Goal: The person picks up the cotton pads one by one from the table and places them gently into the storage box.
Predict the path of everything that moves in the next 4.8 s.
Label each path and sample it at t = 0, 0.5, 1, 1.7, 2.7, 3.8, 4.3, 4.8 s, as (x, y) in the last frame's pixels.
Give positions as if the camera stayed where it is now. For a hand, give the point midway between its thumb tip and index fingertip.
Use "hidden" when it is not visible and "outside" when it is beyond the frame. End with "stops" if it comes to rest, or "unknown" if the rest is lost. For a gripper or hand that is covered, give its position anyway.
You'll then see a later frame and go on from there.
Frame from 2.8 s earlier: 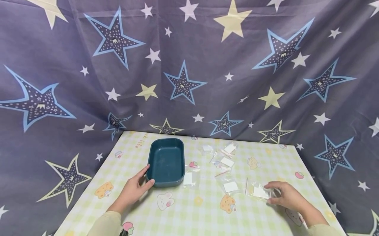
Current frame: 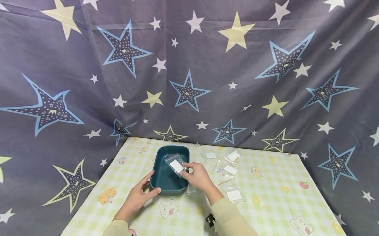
right hand: (177, 167) (172, 170) (171, 172) (172, 172) (213, 172) (230, 192) stops

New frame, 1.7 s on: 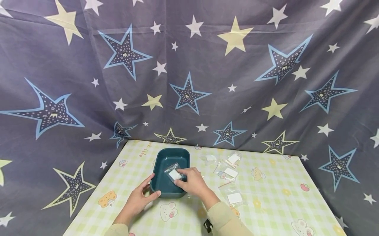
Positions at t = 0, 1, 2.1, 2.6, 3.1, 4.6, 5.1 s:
right hand: (172, 174) (214, 174) (230, 194) (230, 197) stops

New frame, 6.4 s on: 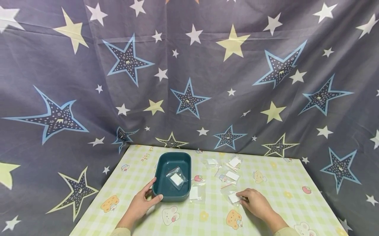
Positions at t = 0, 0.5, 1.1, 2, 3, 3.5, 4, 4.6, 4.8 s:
cotton pad in clear plastic bag: (233, 197) (233, 194) (231, 191) (228, 181) (210, 169) (195, 167) (183, 172) (175, 175) (174, 175)
right hand: (232, 198) (233, 195) (232, 192) (228, 181) (210, 169) (197, 167) (185, 170) (178, 174) (177, 174)

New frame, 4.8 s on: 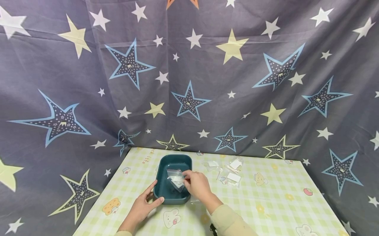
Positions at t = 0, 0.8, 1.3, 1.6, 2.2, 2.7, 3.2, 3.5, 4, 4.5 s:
cotton pad in clear plastic bag: (175, 177) (175, 190) stops
right hand: (178, 176) (175, 180) (177, 178) (178, 176) (192, 170) (197, 182) (197, 189) (195, 190) (194, 192) (193, 193)

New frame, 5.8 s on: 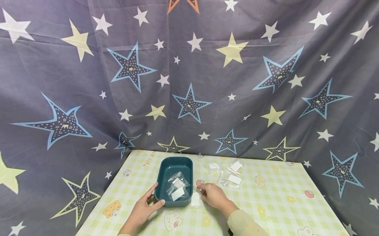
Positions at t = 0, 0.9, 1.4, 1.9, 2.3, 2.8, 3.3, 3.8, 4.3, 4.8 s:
cotton pad in clear plastic bag: (197, 198) (201, 199) (204, 195) (205, 180) (200, 168) (181, 170) (175, 182) (169, 189) stops
right hand: (195, 192) (201, 189) (207, 184) (209, 173) (207, 162) (189, 165) (182, 175) stops

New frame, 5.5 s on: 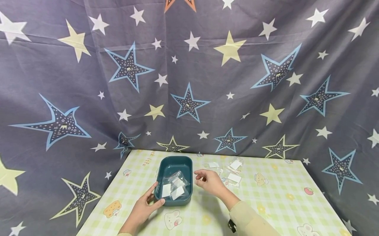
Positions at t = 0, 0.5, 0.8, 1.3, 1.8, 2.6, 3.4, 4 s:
right hand: (190, 176) (199, 177) (208, 176) (223, 179) (232, 180) (236, 176) (230, 178) (229, 178)

